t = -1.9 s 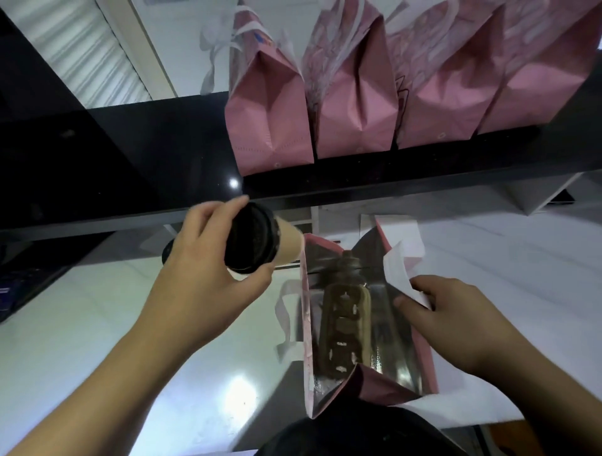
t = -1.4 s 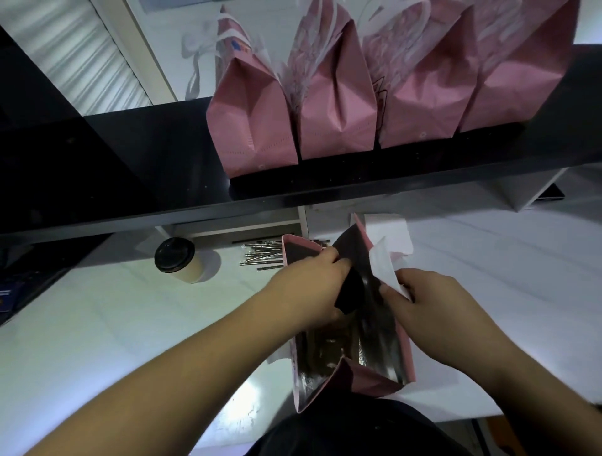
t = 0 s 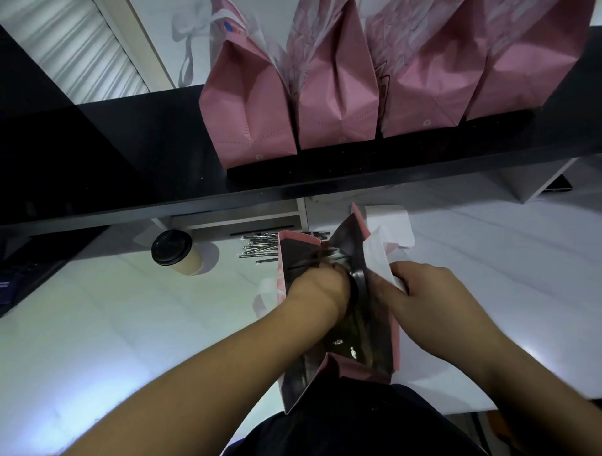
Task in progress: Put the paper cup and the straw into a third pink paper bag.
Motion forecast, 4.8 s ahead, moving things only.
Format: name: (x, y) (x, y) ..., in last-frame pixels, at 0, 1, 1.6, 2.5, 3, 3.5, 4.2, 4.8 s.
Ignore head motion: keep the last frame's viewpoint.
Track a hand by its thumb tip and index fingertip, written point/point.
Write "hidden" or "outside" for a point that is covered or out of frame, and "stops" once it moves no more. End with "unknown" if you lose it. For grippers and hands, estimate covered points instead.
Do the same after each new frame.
pink paper bag with white handles: (337, 315) (333, 309) (334, 308) (339, 312) (335, 316) (352, 310) (345, 314) (342, 310)
paper cup with black lid: (348, 285) (334, 291) stops
paper cup with black lid: (177, 252) (173, 248) (213, 242) (355, 340) (357, 350) (351, 342) stops
left hand: (334, 293)/(333, 270) (186, 258)/(169, 238) (232, 271)/(210, 202) (336, 339)/(365, 306) (350, 339)/(375, 324) (292, 225)/(289, 227) (270, 267)/(278, 259) (271, 267)/(275, 267)
right hand: (376, 272)/(394, 303) (369, 271)/(394, 302) (367, 275)/(396, 305) (381, 280)/(408, 314) (383, 286)/(407, 314) (395, 287)/(410, 312) (390, 299)/(395, 310) (389, 299)/(391, 306)

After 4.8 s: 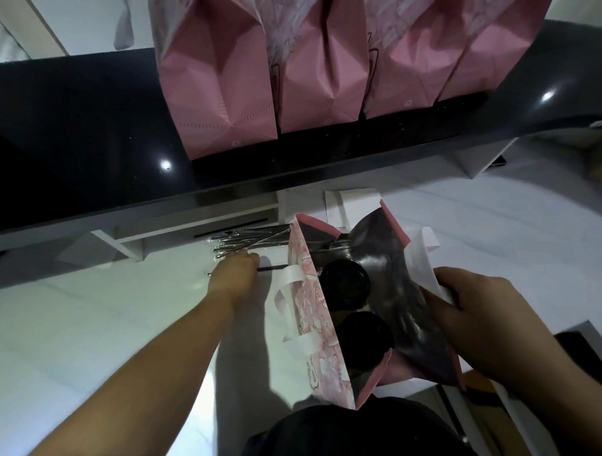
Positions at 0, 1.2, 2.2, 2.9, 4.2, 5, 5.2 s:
pink paper bag with white handles: (367, 310) (391, 319) (385, 320) (373, 316) (372, 280) (372, 273) (373, 275)
wrapped black straw: (256, 269) (370, 353) hidden hidden hidden hidden hidden
white paper napkin: (360, 202) (360, 202) (360, 202) hidden (358, 205) (373, 194) (393, 191)
left hand: (251, 269)/(255, 267) (351, 317)/(362, 320) (347, 230)/(349, 226) (302, 289)/(279, 317) (281, 236)/(292, 235) (281, 231)/(294, 230) (282, 230)/(291, 228)
right hand: (416, 291)/(422, 299) (430, 281)/(454, 314) (430, 307)/(431, 301) (407, 230)/(380, 229) (355, 222)/(357, 211) (388, 184)/(383, 191) (411, 182)/(405, 188)

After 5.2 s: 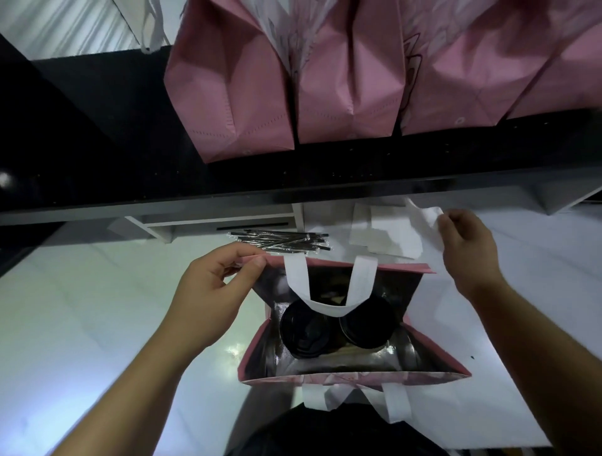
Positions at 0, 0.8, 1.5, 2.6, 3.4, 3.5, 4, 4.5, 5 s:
pink paper bag with white handles: (348, 327) (331, 344) (325, 346) (340, 360) (341, 355) (341, 356) (341, 360) stops
white paper napkin: (425, 219) (331, 309) (328, 345) (339, 327) hidden hidden hidden hidden hidden
left hand: (258, 257)/(272, 255) (259, 245)/(271, 254) (262, 253)/(274, 261) (267, 368)/(288, 336) (267, 335)/(270, 337) (270, 343)/(279, 345) (276, 342)/(296, 329) (308, 337)/(315, 325) (336, 323)/(325, 317)
right hand: (444, 216)/(437, 221) (339, 269)/(329, 268) (334, 327)/(317, 312) (412, 360)/(389, 335) (417, 331)/(416, 322) (416, 334)/(413, 327) (412, 340)/(402, 322) (373, 327)/(366, 314) (376, 332)/(376, 327)

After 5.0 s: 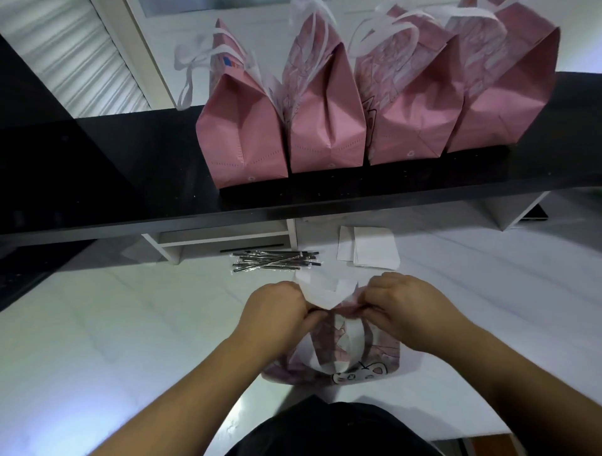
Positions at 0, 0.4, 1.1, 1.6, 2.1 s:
pink paper bag with white handles: (331, 340) (328, 338) (326, 343) (409, 353) outside
left hand: (325, 307)/(317, 306) (279, 312)/(288, 302) (270, 309)/(277, 301) (338, 296)/(352, 279) outside
right hand: (357, 308)/(358, 307) (384, 310)/(383, 308) (369, 329)/(350, 309) (477, 312)/(461, 314) outside

